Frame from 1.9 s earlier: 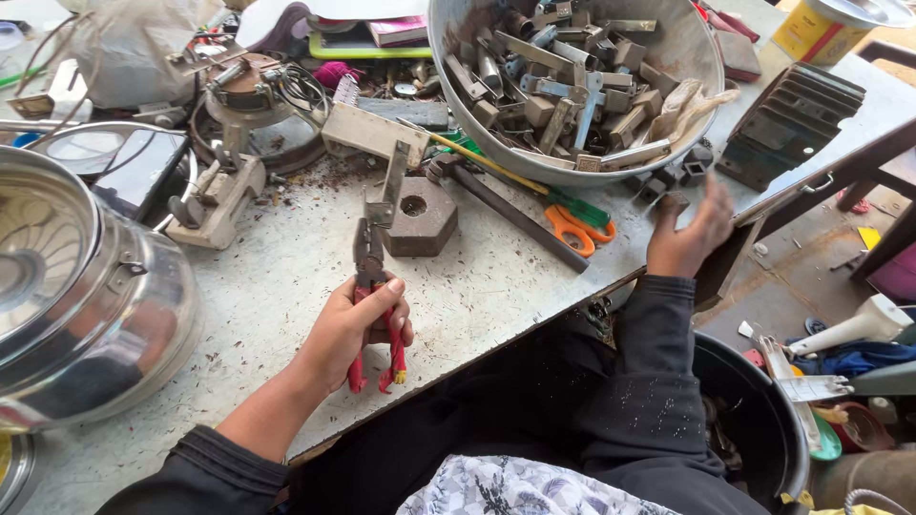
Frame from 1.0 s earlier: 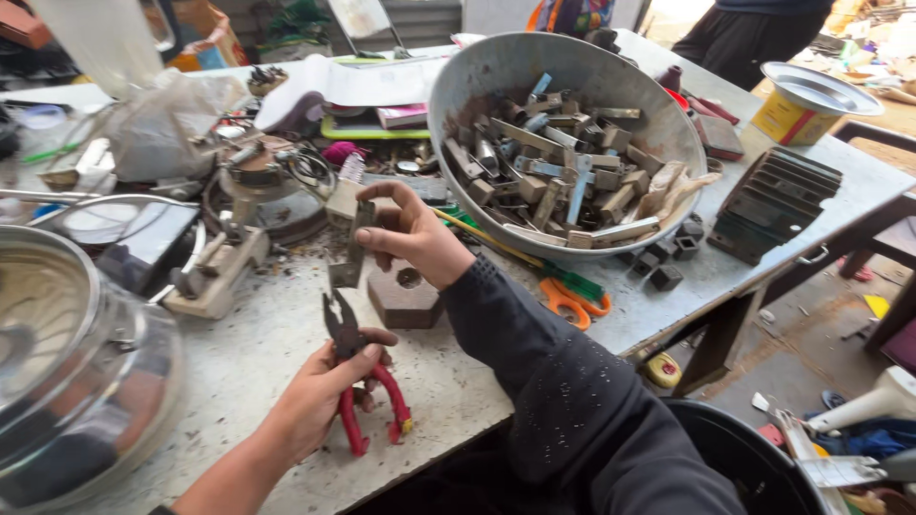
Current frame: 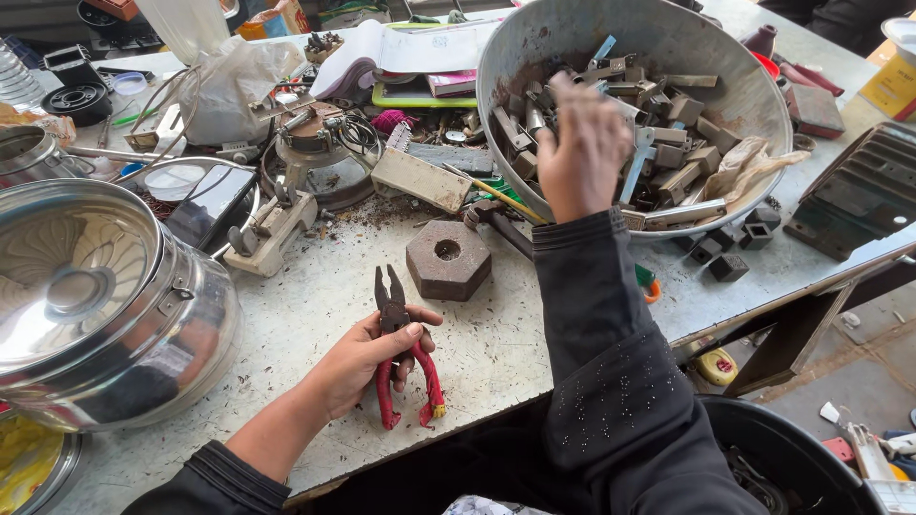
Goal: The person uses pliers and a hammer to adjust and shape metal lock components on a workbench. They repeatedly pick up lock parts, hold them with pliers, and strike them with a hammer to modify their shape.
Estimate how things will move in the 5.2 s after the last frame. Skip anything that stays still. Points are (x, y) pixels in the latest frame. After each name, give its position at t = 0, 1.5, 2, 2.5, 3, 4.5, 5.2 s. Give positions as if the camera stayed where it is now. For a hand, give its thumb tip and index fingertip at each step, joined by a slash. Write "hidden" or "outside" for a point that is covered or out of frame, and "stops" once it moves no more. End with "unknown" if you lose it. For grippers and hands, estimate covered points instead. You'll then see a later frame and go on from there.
red-handled pliers: (398, 333) (402, 333) (405, 334) (396, 320) (382, 313) (397, 326) (404, 329)
silver lock bolt with block head: hidden hidden (556, 125) (503, 128) (430, 187) (443, 210) (449, 208)
left hand: (416, 327)/(436, 322) (423, 341)/(436, 324) (429, 350)/(441, 327) (417, 331)/(422, 305) (407, 323)/(406, 292) (421, 344)/(426, 310) (428, 350)/(436, 317)
right hand: (547, 135)/(565, 76) (518, 156)/(522, 152) (534, 123)/(552, 107) (514, 130)/(509, 105) (477, 154)/(466, 138) (478, 161)/(461, 149) (480, 156)/(461, 145)

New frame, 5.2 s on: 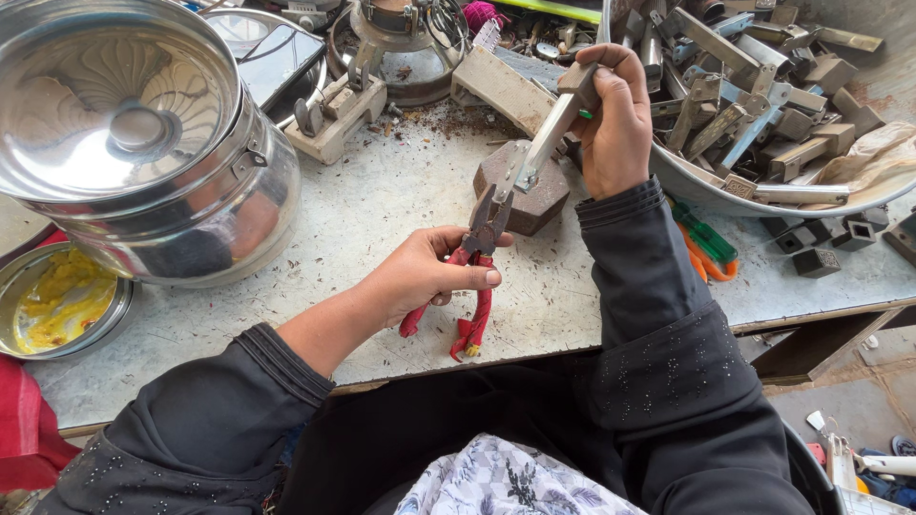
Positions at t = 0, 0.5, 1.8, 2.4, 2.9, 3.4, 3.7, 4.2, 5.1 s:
left hand: (497, 283)/(506, 250) (499, 286)/(510, 252) (494, 280)/(502, 244) (494, 277)/(501, 243) (493, 276)/(499, 245) (492, 275)/(501, 246) (496, 267)/(505, 246) (498, 266)/(512, 248) (502, 259)/(512, 259)
right hand: (604, 77)/(587, 57) (602, 76)/(585, 59) (605, 74)/(588, 63) (600, 69)/(583, 63) (571, 76)/(558, 65) (577, 76)/(562, 67) (553, 93)/(554, 65) (546, 100)/(552, 60) (548, 104)/(559, 35)

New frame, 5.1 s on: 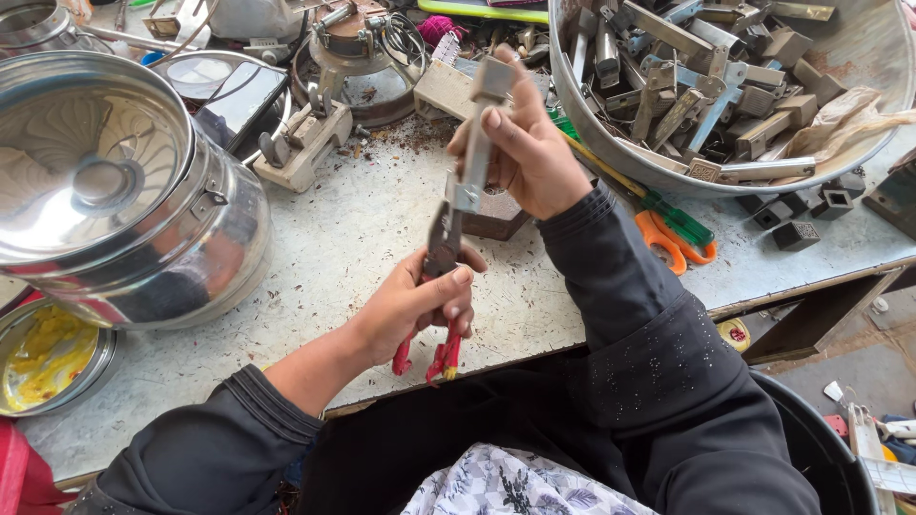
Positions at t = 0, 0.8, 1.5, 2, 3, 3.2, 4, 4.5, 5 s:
red-handled pliers: (438, 276) (428, 236) (428, 230) (431, 228) (438, 243) (433, 246) (413, 229) (395, 222) (392, 229)
silver lock bolt with block head: (478, 143) (481, 94) (473, 85) (479, 81) (490, 84) (492, 86) (526, 158) (496, 151) (485, 180)
dark-handled hammer: (602, 204) (602, 204) (602, 204) (602, 204) (602, 204) (602, 204) (602, 204) (590, 217) (617, 249)
left hand: (463, 271)/(477, 270) (446, 253)/(452, 236) (447, 244)/(451, 256) (451, 248)/(460, 233) (454, 252)/(466, 267) (461, 267)/(456, 274) (423, 247)/(400, 243) (405, 241)/(378, 238) (375, 245)/(370, 236)
right hand: (487, 118)/(494, 51) (435, 185)/(434, 141) (467, 140)/(442, 118) (468, 145)/(453, 116) (478, 158)/(457, 127) (478, 159)/(457, 133) (613, 245)/(626, 220) (604, 244)/(617, 206) (640, 293)/(654, 255)

